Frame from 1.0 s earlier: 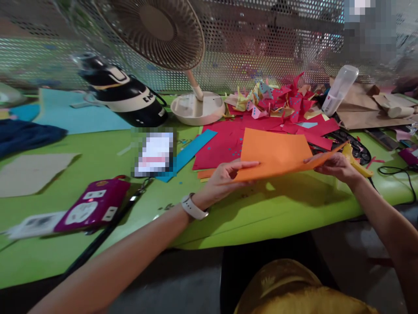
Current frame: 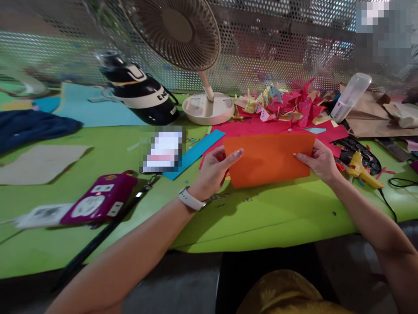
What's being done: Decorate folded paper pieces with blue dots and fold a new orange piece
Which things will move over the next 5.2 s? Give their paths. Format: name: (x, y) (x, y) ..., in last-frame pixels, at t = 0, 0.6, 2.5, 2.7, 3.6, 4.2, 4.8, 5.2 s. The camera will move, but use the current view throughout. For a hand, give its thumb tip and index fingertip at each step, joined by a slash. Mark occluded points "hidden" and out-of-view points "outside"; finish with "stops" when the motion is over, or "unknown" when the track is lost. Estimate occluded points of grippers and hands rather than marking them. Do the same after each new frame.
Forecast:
orange paper sheet: (269, 159) (272, 166) (271, 179) (271, 184) (272, 183) (275, 181) (276, 175) (270, 170)
left hand: (243, 152)/(243, 152) (251, 159)/(245, 154) (253, 164)/(247, 166) unknown
right hand: (295, 155)/(297, 143) (298, 150)/(297, 148) (290, 154)/(306, 164) (290, 160)/(303, 168) (290, 163)/(293, 156) (287, 166)/(284, 163) (289, 170)/(285, 166) (278, 172)/(275, 168)

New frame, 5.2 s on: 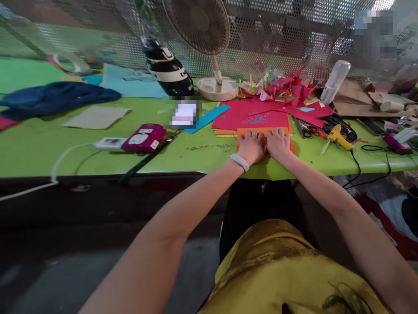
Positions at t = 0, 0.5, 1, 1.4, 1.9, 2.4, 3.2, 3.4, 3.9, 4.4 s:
left hand: (266, 145)/(261, 138) (253, 144)/(247, 133) (253, 149)/(247, 149) (263, 156)/(254, 153) (267, 154)/(253, 154) (267, 158)/(253, 156) (253, 158)/(234, 159) (243, 160)/(223, 161) (231, 154)/(213, 160) (262, 162)/(263, 145)
right hand: (270, 138)/(268, 137) (290, 137)/(287, 134) (287, 135)/(284, 135) (268, 154)/(270, 152) (266, 153)/(269, 152) (283, 154)/(289, 153) (288, 155)/(295, 153) (292, 155)/(298, 153) (301, 149)/(304, 148) (317, 136)/(317, 128)

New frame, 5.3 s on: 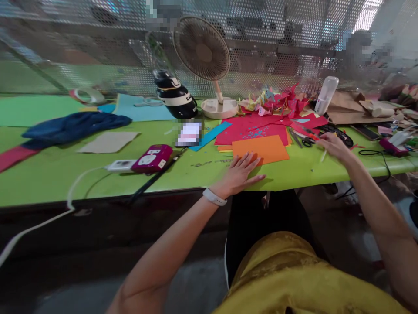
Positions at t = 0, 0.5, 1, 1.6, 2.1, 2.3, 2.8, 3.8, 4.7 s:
red and black craft knife: (310, 135) (309, 153) stops
right hand: (312, 143)/(314, 146) (309, 155)/(314, 156) stops

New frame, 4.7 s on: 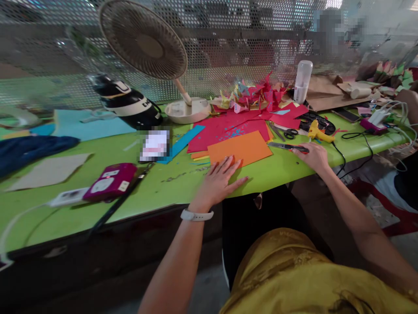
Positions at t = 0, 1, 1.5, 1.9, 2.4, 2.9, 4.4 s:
right hand: (293, 149)/(298, 149) (294, 153)/(298, 150) (298, 152)/(303, 151) (299, 153)/(303, 151) (299, 153)/(303, 150) (299, 153)/(303, 151) (291, 151)/(288, 144)

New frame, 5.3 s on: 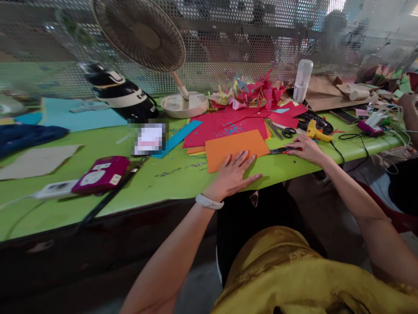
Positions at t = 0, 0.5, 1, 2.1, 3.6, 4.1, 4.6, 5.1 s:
red and black craft knife: (285, 151) (282, 152) (281, 154) (278, 155) (272, 155) (270, 157) (267, 158) (263, 160)
right hand: (287, 152)/(284, 146) (285, 155)/(282, 148) (283, 157)/(280, 149) (279, 159)/(277, 152) (272, 159)/(270, 152) (270, 160)/(268, 153) (269, 162)/(266, 155) (268, 164)/(264, 156)

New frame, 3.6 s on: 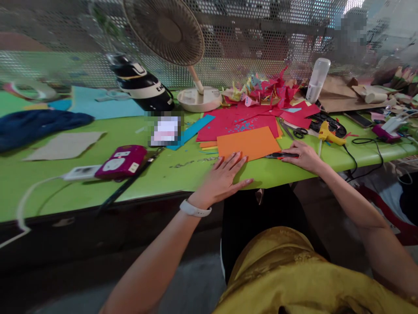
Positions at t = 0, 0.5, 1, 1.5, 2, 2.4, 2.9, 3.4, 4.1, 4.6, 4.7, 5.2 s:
red and black craft knife: (282, 155) (280, 157) (277, 158) (273, 159) (274, 158) (270, 160) (265, 161) (260, 161) (249, 164) (248, 163) (246, 163) (298, 137)
right hand: (282, 159)/(280, 151) (280, 160)/(278, 153) (278, 162)/(276, 154) (277, 164)/(274, 156) (277, 162)/(275, 154) (272, 163)/(270, 156) (267, 164)/(265, 157) (263, 165)/(261, 157) (253, 167)/(251, 160) (251, 166)/(250, 160) (251, 167)/(250, 161) (296, 141)/(298, 137)

